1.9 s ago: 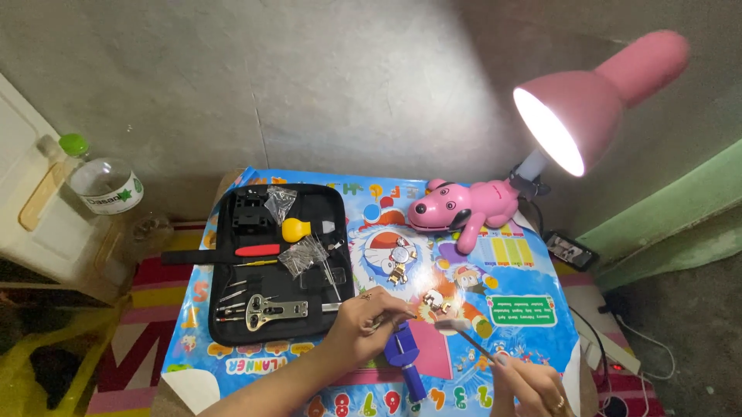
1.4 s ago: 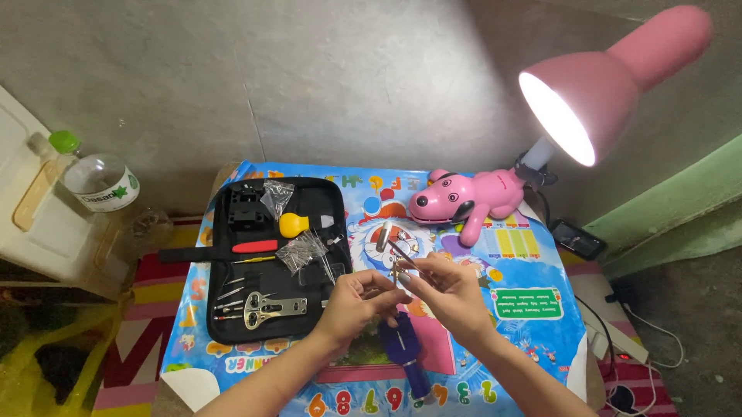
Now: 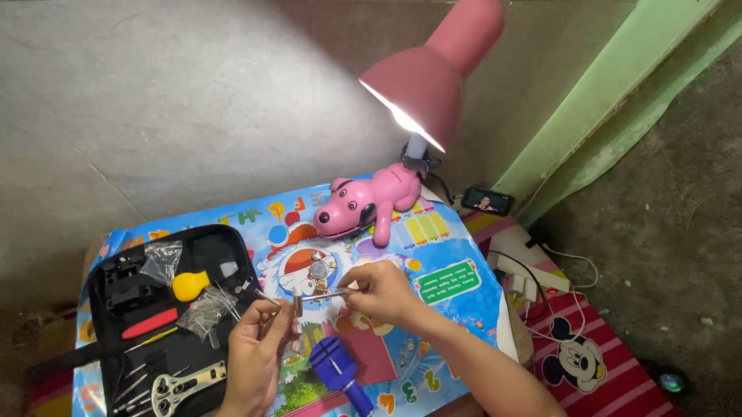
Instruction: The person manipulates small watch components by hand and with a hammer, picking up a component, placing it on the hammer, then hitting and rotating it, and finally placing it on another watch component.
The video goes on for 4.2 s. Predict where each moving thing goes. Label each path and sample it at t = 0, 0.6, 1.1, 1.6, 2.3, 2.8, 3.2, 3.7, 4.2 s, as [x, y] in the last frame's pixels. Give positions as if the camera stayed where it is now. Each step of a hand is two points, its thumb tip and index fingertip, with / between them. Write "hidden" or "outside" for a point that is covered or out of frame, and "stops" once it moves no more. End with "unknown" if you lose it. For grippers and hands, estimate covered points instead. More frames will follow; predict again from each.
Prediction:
small watchmaker's hammer: [325, 297] [334, 295] [360, 268] [352, 259] [348, 259] [349, 259] [347, 261] [347, 258] [351, 280]
metal watch band piece: [270, 300] [309, 326] [296, 334] [293, 331] [297, 327] [293, 328] [293, 327] [292, 330] [302, 322]
left hand: [286, 312]/[287, 312] [325, 333]/[318, 334] [325, 333]/[323, 334] [317, 326]/[317, 322] [319, 330]/[314, 305] [316, 326]/[316, 311] [319, 327]/[316, 313] [319, 328]/[319, 315] [318, 337]/[313, 299]
right hand: [351, 298]/[342, 290] [331, 309]/[321, 300] [346, 285]/[337, 287] [344, 288]/[347, 289] [342, 290]/[346, 289] [342, 290]/[346, 289] [341, 292]/[345, 291] [341, 290]/[344, 290] [345, 298]/[341, 291]

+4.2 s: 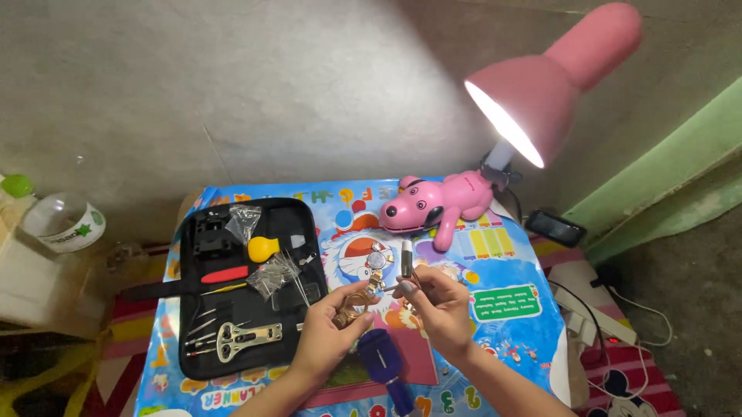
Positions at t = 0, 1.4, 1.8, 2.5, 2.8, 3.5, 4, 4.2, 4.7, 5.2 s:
small watchmaker's hammer: [413, 273] [402, 360] [412, 369] [402, 370] [399, 354] [386, 329] [448, 331] [417, 323] [421, 321] [428, 319]
metal watch band piece: [357, 302] [363, 319] [364, 319] [363, 320] [364, 322] [367, 290] [374, 311] [362, 318] [360, 322] [365, 317]
left hand: [370, 320]/[370, 284] [374, 322]/[382, 302] [375, 323]/[383, 303] [379, 321]/[383, 304] [381, 323]/[384, 314] [367, 315]/[368, 307] [380, 317]/[377, 320] stops
right hand: [404, 289]/[401, 282] [388, 315]/[397, 314] [390, 317]/[398, 314] [385, 315]/[394, 316] [383, 309]/[393, 309] [405, 352]/[408, 349] [464, 354]/[468, 343] [450, 345]/[447, 334] [464, 344]/[462, 336] [462, 343]/[458, 335]

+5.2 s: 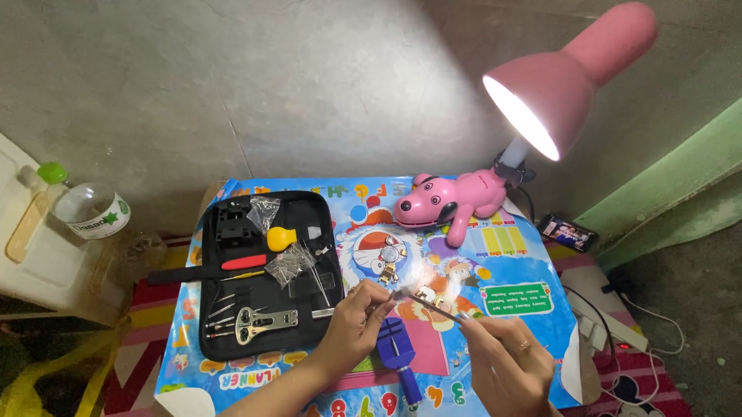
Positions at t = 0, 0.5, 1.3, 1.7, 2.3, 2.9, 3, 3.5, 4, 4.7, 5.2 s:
small watchmaker's hammer: [437, 309] [448, 309] [432, 301] [435, 304] [427, 296] [447, 310] [431, 301] stops
metal watch band piece: [376, 307] [386, 292] [385, 292] [382, 299] [387, 295] [389, 299] [384, 302] stops

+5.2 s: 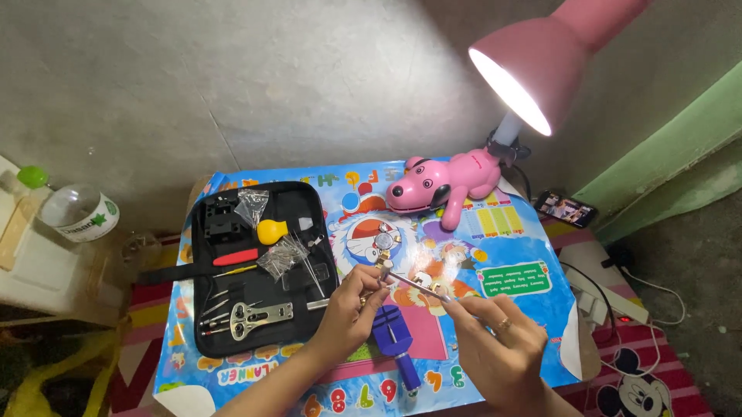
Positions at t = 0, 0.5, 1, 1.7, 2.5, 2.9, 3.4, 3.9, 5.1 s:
small watchmaker's hammer: [421, 287] [419, 254] [394, 274] [374, 288] [394, 234] [413, 223] [409, 228] [443, 199] [420, 237]
metal watch band piece: [374, 288] [368, 266] [360, 261] [357, 266] [372, 281] [363, 279] [372, 281] [377, 274] [397, 278]
left hand: [385, 295]/[378, 292] [369, 274]/[374, 280] [368, 271]/[373, 277] [358, 263]/[363, 263] [357, 272]/[382, 270] [370, 305]/[371, 252] [371, 298]/[388, 260] [362, 281]/[380, 251] [401, 284]/[412, 276]
right hand: [464, 315]/[450, 305] [440, 278]/[440, 265] [389, 299]/[382, 290] [389, 305]/[383, 299] [389, 258]/[378, 257] [410, 249]/[405, 255] [408, 248]/[405, 252] [436, 221]/[432, 225] [419, 258]/[416, 250]

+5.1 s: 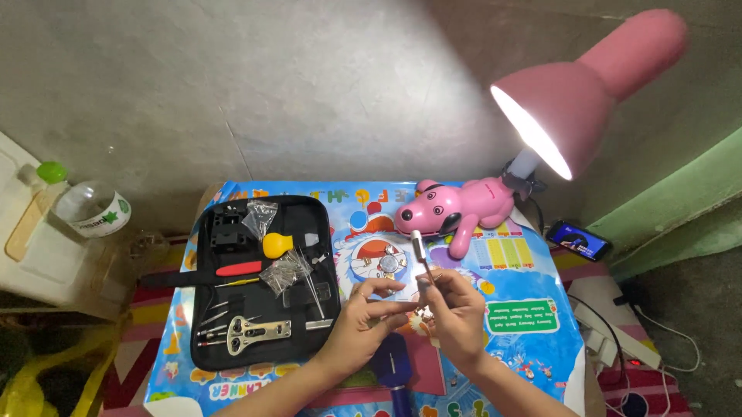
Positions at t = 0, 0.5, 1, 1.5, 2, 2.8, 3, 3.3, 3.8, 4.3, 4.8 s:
small watchmaker's hammer: [427, 268] [411, 285] [407, 296] [393, 312] [392, 310] [419, 305] [405, 306] [399, 307] [393, 305] [374, 307] [375, 304]
metal watch band piece: [400, 308] [400, 315] [399, 319] [395, 326] [395, 325] [389, 313] [390, 315] [391, 314] hidden hidden hidden
left hand: [404, 316]/[416, 307] [381, 317]/[390, 311] [383, 321]/[392, 313] [383, 321]/[387, 315] [384, 318]/[387, 313] [392, 321]/[397, 293] [392, 322]/[394, 302] [385, 330]/[399, 299] [385, 330]/[396, 301] [384, 326]/[391, 308] [385, 323]/[387, 313]
right hand: [424, 289]/[422, 280] [415, 305]/[408, 292] [413, 312]/[407, 300] [404, 326]/[395, 312] [403, 322]/[394, 310] [413, 315]/[410, 304] [409, 320]/[402, 309] [404, 321]/[397, 309] [403, 320]/[395, 308] [392, 318]/[391, 306] [392, 316]/[394, 303]

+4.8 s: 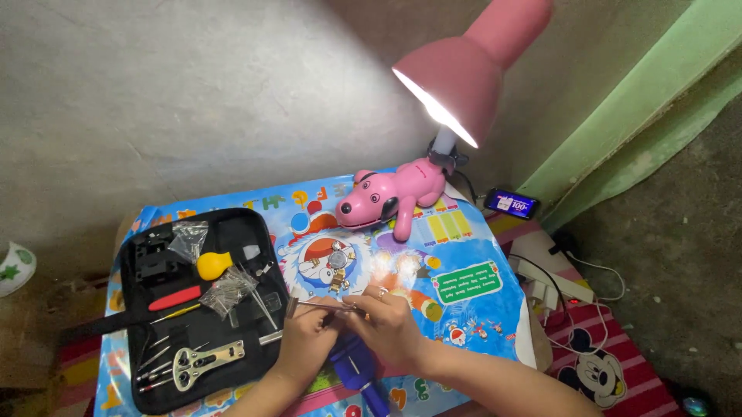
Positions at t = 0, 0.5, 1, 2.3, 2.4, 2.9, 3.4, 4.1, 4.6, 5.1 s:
small watchmaker's hammer: [325, 307] [385, 323] [410, 317] [370, 310] [378, 317] [360, 302] [331, 314] [314, 305] [318, 308] [330, 310]
left hand: [341, 323]/[342, 312] [347, 324]/[352, 317] [348, 320]/[347, 320] [350, 319]/[341, 328] [350, 318]/[342, 326] [353, 315]/[345, 320] [353, 322]/[339, 305] [346, 319]/[346, 305] stops
right hand: [344, 316]/[344, 302] [414, 338]/[417, 324] [428, 334]/[428, 326] [409, 322]/[403, 312] [410, 323]/[403, 314] [365, 313]/[358, 298] [349, 321]/[344, 313] [336, 312]/[338, 305] [345, 312]/[338, 303] [358, 319]/[354, 309]

